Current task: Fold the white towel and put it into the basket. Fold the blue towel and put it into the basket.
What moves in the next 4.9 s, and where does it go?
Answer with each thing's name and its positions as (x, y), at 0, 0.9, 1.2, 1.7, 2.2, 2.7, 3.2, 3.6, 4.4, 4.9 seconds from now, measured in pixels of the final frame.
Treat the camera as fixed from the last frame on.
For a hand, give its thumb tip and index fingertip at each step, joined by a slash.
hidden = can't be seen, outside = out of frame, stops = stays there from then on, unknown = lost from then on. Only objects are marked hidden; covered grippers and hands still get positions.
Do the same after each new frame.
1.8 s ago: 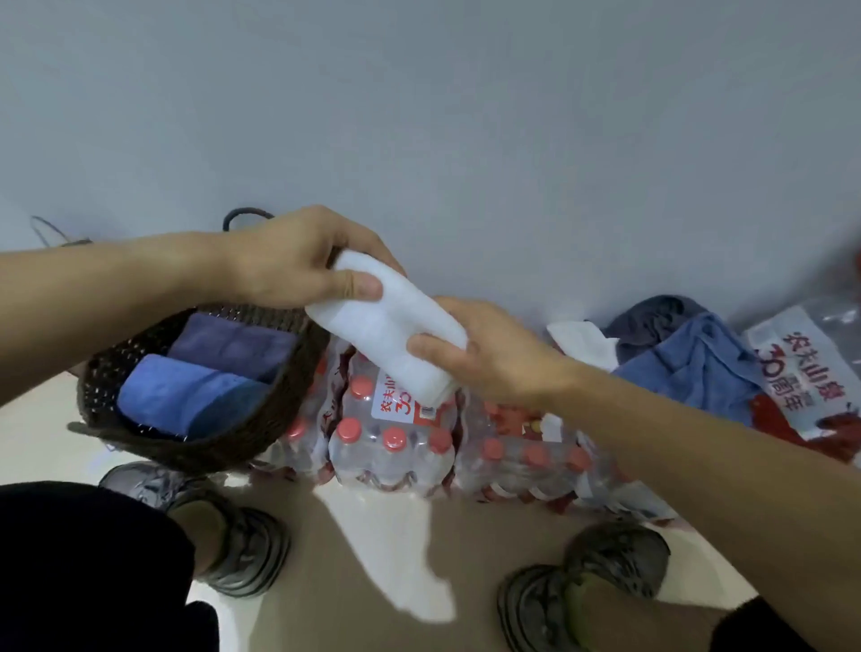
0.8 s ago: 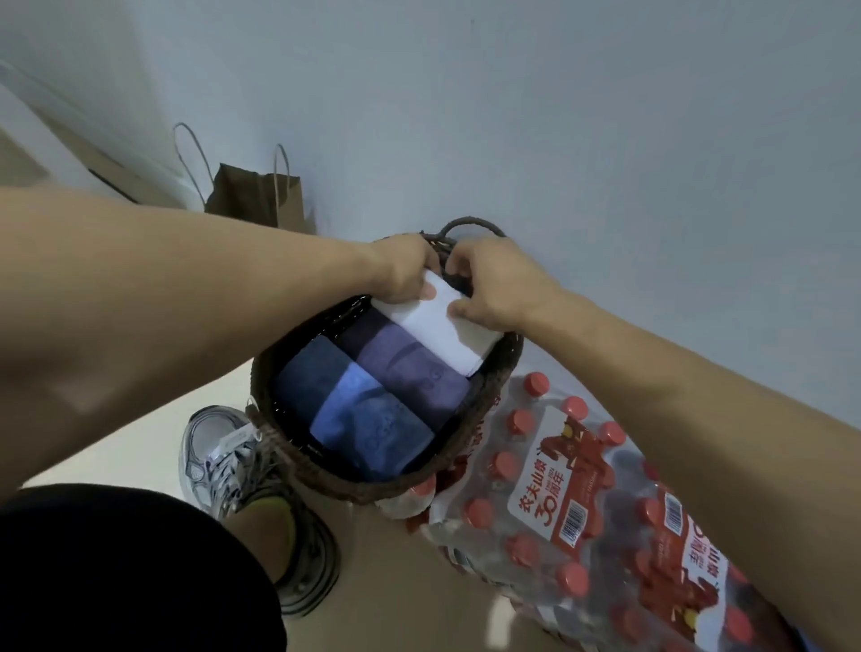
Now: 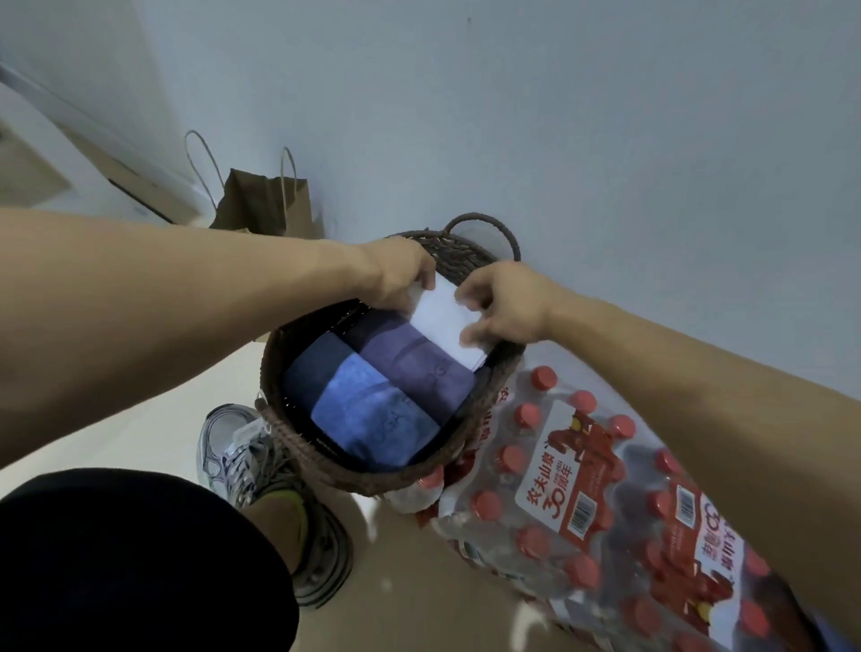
folded white towel: (447, 320) outside stops
left hand: (411, 306)/(429, 283) outside outside outside outside outside/(799, 446) outside outside/(797, 425) outside outside/(818, 380)
right hand: (460, 334)/(463, 297) outside outside outside outside outside outside outside outside (831, 501)/(809, 477)

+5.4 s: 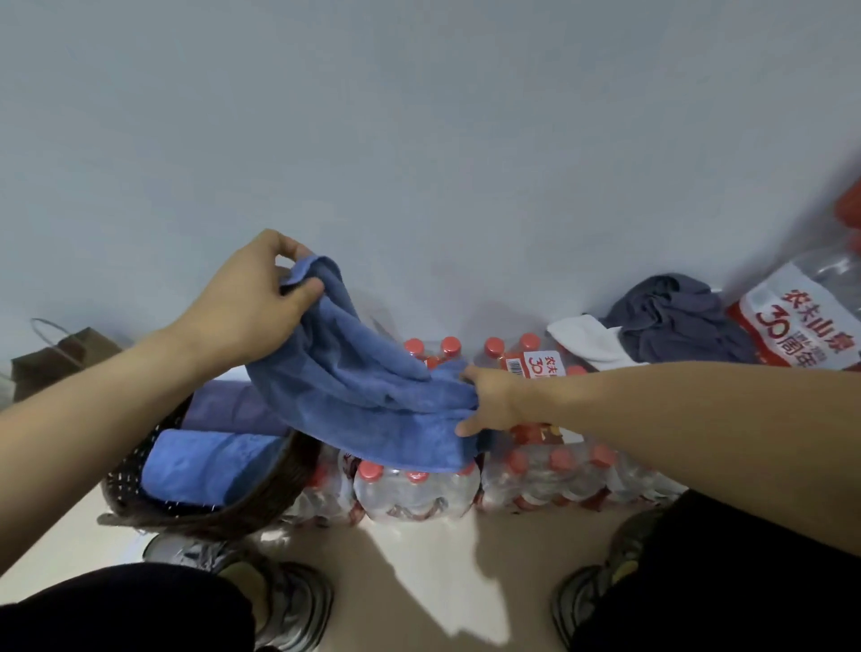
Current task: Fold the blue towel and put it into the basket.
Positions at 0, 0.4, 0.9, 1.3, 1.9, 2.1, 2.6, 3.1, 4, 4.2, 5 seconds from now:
blue towel: (357, 383) (376, 366) (405, 329) (434, 337) (474, 370) (473, 380) (456, 370) (426, 338) (514, 380) (540, 395) (481, 412)
left hand: (318, 274)/(309, 258) (391, 327)/(378, 292) (391, 265)/(405, 266) (429, 342)/(425, 325) (498, 330)/(492, 293) (496, 330)/(462, 327) (508, 300)/(480, 258) (411, 181)/(428, 239) (429, 235)/(452, 302) (461, 290)/(461, 352) (388, 335)/(391, 358)
right hand: (461, 430)/(462, 381) (400, 341)/(408, 318) (474, 324)/(459, 349) (529, 248)/(529, 213) (545, 287)/(480, 263) (495, 290)/(478, 285) (455, 264)/(452, 269) (439, 355)/(425, 337) (615, 316)/(632, 337) (686, 392)/(672, 394) (581, 353)/(562, 343)

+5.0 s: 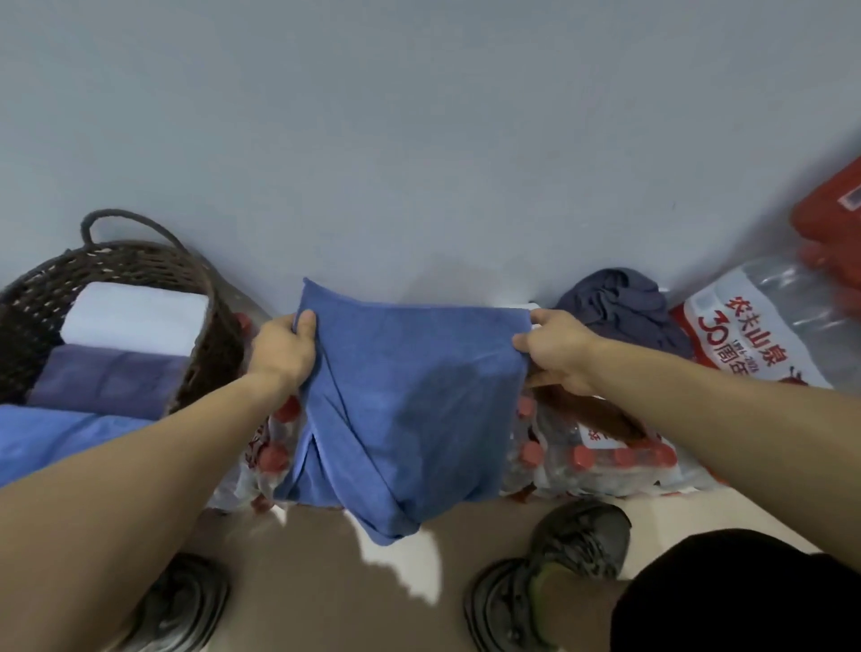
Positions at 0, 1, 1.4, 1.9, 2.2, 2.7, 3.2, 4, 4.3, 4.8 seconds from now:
blue towel: (408, 403) (401, 406) (408, 407) (411, 413) (406, 407) (394, 412) (404, 423) (394, 432) (393, 429) (410, 421)
left hand: (309, 309)/(312, 336) (310, 322)/(288, 341) (378, 429)/(330, 462) (383, 458)/(360, 478) (352, 394)/(349, 407) (300, 391)/(313, 411) (298, 422)/(291, 432) (315, 526)/(312, 522) (289, 521)/(258, 538) (363, 370)/(347, 334)
right hand: (520, 346)/(502, 334) (503, 362)/(494, 354) (473, 419)/(488, 421) (479, 458)/(490, 444) (446, 488)/(449, 430) (477, 428)/(487, 414) (505, 428)/(495, 423) (327, 377)/(323, 341) (333, 364)/(328, 329) (488, 349)/(502, 342)

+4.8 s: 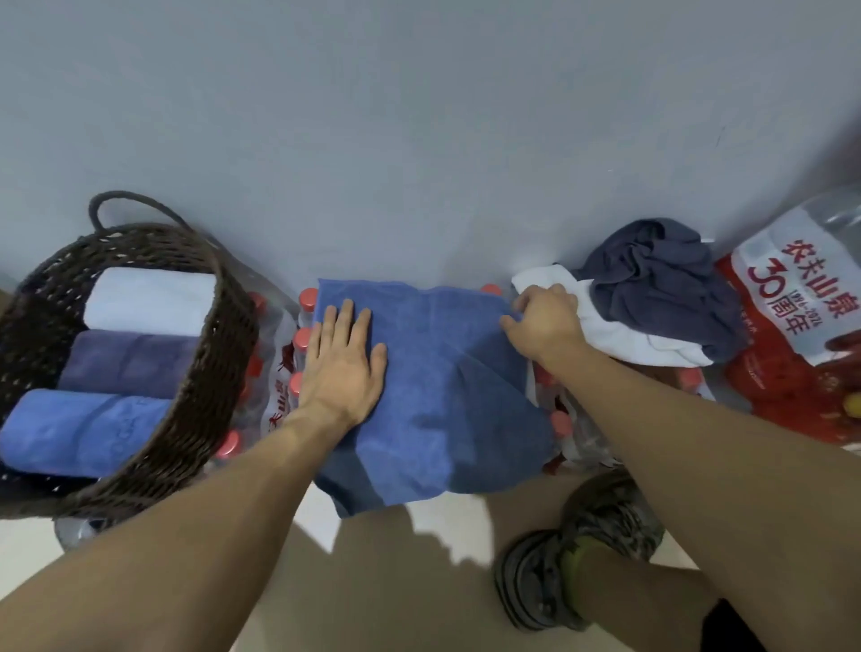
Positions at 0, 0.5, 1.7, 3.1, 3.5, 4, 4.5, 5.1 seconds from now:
blue towel: (430, 393) (428, 387) (418, 381) (424, 403) (436, 416) (442, 432) (433, 444) (434, 413)
left hand: (379, 342)/(361, 307) (373, 340)/(353, 302) (482, 391)/(485, 347) (475, 375)/(478, 340) (476, 373)/(479, 338) (472, 371)/(479, 338) (461, 382)/(469, 358) (549, 440)/(519, 422)
right hand: (510, 315)/(525, 307) (516, 292)/(535, 288) (511, 451)/(532, 451) (515, 487)/(524, 478) (517, 543)/(532, 513) (557, 596)/(574, 586) (548, 566)/(537, 555) (543, 393)/(533, 411)

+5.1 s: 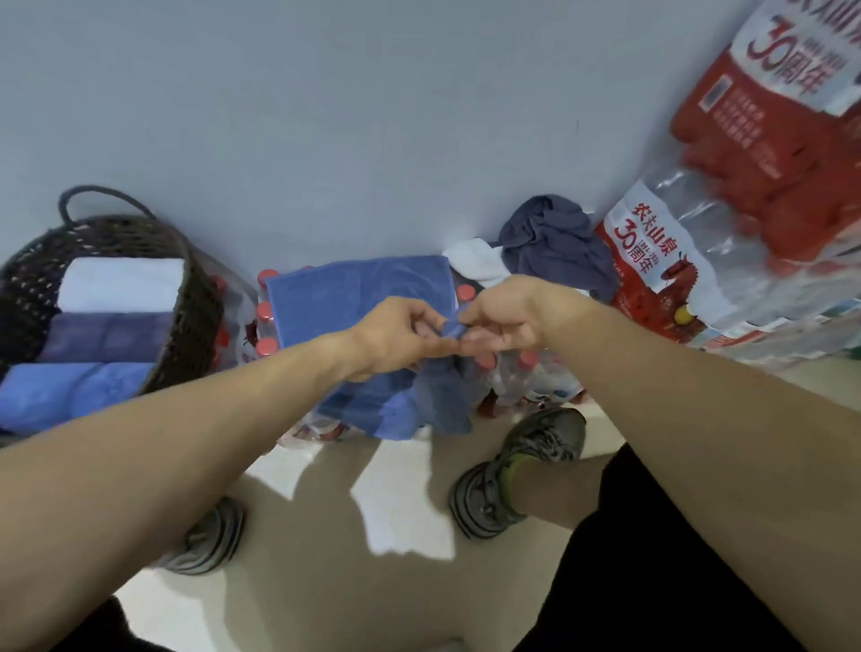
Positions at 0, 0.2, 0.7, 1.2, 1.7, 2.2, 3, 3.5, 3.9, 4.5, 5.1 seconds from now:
blue towel: (377, 343) (378, 348) (353, 347) (373, 327) (380, 292) (381, 317) (383, 335) (385, 344) stops
left hand: (463, 349)/(443, 344) (428, 323)/(423, 327) (388, 280)/(378, 281) (335, 283)/(333, 295) (379, 209)/(369, 230) (271, 259)/(258, 288) (309, 299)/(280, 305) (301, 258)/(278, 277) (301, 283)/(288, 271) (280, 269)/(280, 275) (299, 268)/(281, 277)
right hand: (459, 321)/(452, 333) (424, 312)/(419, 287) (362, 320)/(381, 335) (429, 289)/(426, 284) (399, 150)/(400, 153) (469, 249)/(468, 266) (468, 278)/(469, 279) (444, 260)/(450, 261) (443, 262)/(446, 260) (446, 253)/(447, 253) (455, 252)/(453, 262)

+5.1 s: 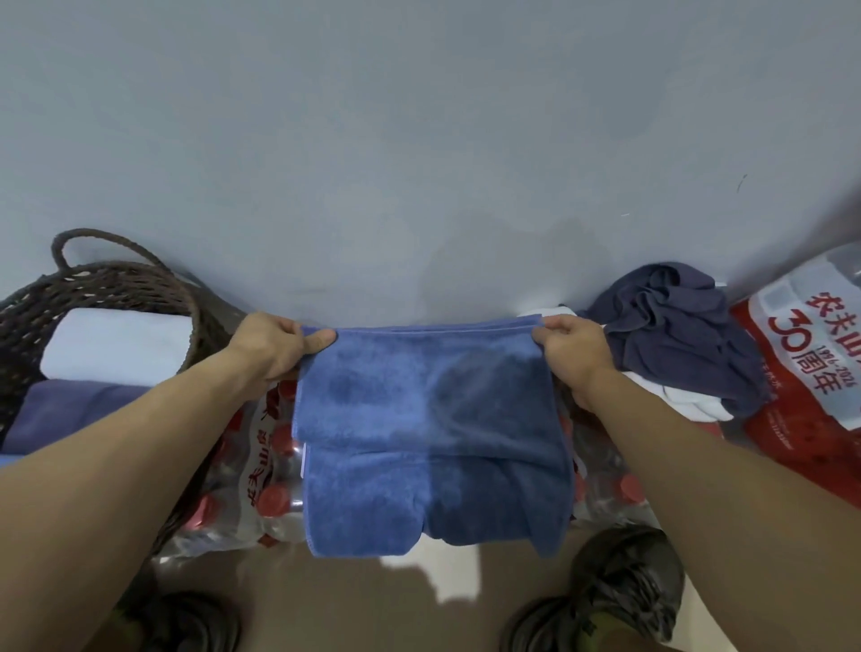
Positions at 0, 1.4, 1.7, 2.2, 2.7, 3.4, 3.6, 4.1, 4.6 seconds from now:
blue towel: (430, 434) (421, 443) (431, 438) (433, 436) (415, 451) (433, 442) (433, 442) (426, 431) (419, 423)
left hand: (337, 337)/(314, 348) (358, 335)/(328, 327) (368, 388)/(344, 375) (345, 533)/(328, 560) (307, 600)/(275, 599) (308, 482)/(317, 478) (400, 401)/(418, 393) (508, 369)/(514, 348) (512, 378)/(516, 343)
right hand: (535, 329)/(531, 339) (344, 316)/(353, 330) (365, 299)/(372, 314) (365, 296)/(370, 313) (320, 316)/(326, 331) (359, 308)/(355, 308) (444, 315)/(445, 317) (544, 498)/(579, 501) (514, 523)/(541, 546)

